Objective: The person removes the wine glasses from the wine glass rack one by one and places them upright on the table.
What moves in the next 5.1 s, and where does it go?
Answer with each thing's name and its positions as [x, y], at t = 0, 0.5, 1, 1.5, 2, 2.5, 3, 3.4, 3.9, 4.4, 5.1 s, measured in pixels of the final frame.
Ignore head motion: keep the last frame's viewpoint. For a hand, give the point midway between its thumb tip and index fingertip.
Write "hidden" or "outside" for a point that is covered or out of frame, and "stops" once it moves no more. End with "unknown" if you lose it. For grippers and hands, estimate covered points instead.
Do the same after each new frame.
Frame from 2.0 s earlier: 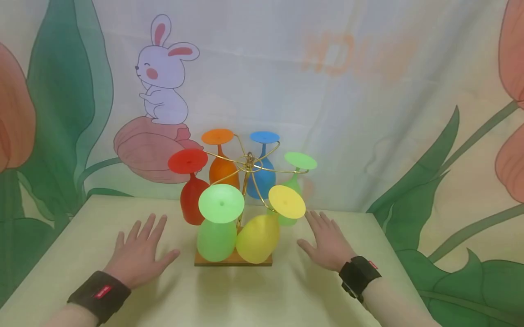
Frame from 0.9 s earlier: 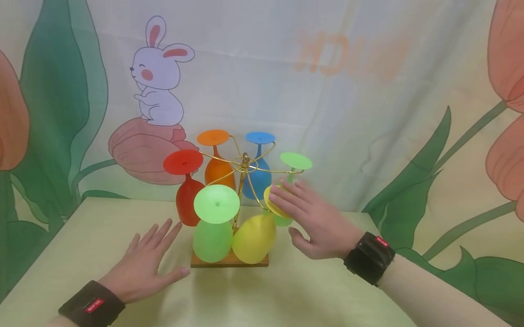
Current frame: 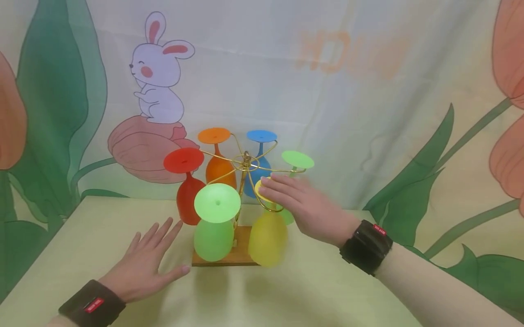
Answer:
yellow plastic wine glass: [269, 228] [266, 230] [264, 214] [280, 245] [251, 279] [245, 276] [243, 277] [235, 281] [191, 290] [91, 226] [78, 230]
right hand: [271, 193] [270, 196] [272, 181] [294, 202] [266, 251] [254, 258] [251, 260] [250, 263] [278, 241] [294, 224] [293, 225]

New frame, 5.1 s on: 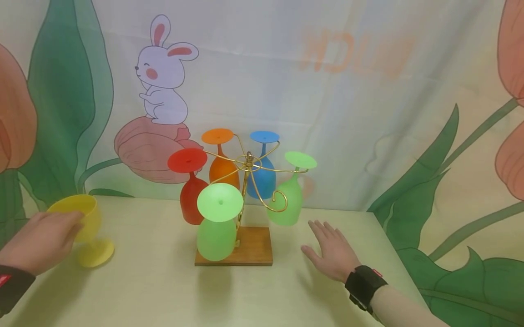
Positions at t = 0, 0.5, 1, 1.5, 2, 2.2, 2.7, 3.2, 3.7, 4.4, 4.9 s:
green plastic wine glass: [218, 223] [218, 223] [218, 223] [218, 223] [218, 223] [217, 225] [222, 231] [216, 220] [231, 216] [232, 235] [219, 262]
left hand: [96, 222] [97, 228] [127, 213] [171, 234] [175, 240] unknown
right hand: [296, 225] [295, 226] [296, 213] [268, 197] [217, 210] [214, 212] [217, 207] [208, 193] [227, 183] [226, 205] [212, 235]

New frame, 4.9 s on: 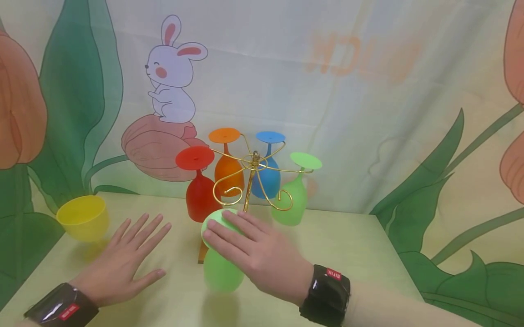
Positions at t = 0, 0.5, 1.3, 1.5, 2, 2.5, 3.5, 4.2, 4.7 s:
green plastic wine glass: [224, 259] [220, 285] [226, 254] [225, 254] [221, 256] [218, 263] [167, 230] [144, 227] [142, 229]
right hand: [218, 231] [238, 234] [242, 247] [241, 248] [239, 249] [238, 252] [288, 229] unknown

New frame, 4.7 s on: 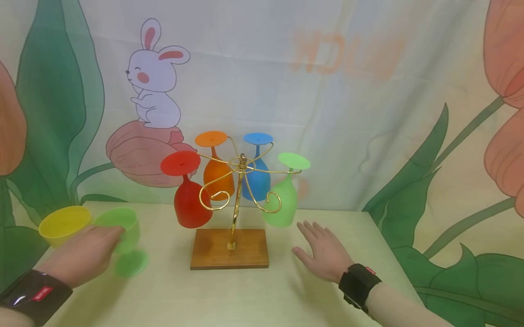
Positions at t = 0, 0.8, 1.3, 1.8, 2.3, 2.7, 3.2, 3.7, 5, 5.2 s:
green plastic wine glass: [283, 193] [283, 193] [283, 193] [281, 193] [280, 193] [283, 196] [281, 199] [273, 182] [276, 242] [261, 256]
left hand: [130, 235] [169, 205] [221, 210] [218, 201] [218, 200] unknown

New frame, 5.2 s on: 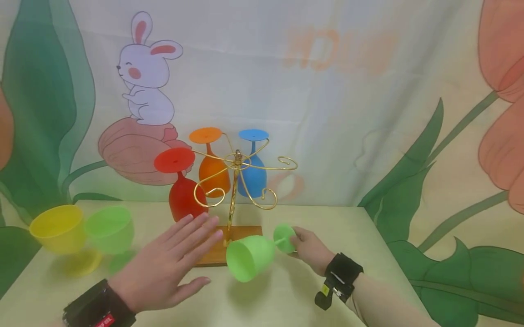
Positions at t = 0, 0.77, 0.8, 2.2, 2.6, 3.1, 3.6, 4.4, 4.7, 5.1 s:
green plastic wine glass: [258, 253] [241, 253] [241, 253] [209, 254] [158, 258] [108, 269] [93, 274] [81, 268] stops
left hand: [216, 246] [229, 272] [229, 272] [197, 263] [154, 263] [113, 276] [92, 276] [122, 249] [160, 248] [179, 251]
right hand: [277, 226] [253, 239] [253, 239] [258, 225] [268, 217] unknown

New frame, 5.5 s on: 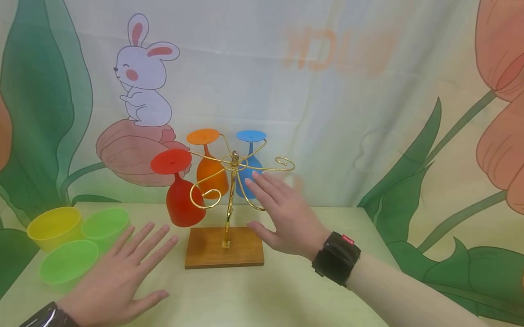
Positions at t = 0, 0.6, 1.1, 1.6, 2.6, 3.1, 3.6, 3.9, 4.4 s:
red plastic wine glass: [182, 191] [182, 191] [182, 191] [182, 191] [201, 196] [186, 219] [179, 246] [200, 274] [223, 273]
left hand: [179, 254] [177, 238] [180, 176] [185, 171] [201, 166] [184, 181] [173, 199] [180, 224] [196, 254]
right hand: [245, 199] [242, 198] [244, 197] [244, 196] [244, 197] [245, 197] [266, 199] [265, 214] [256, 233]

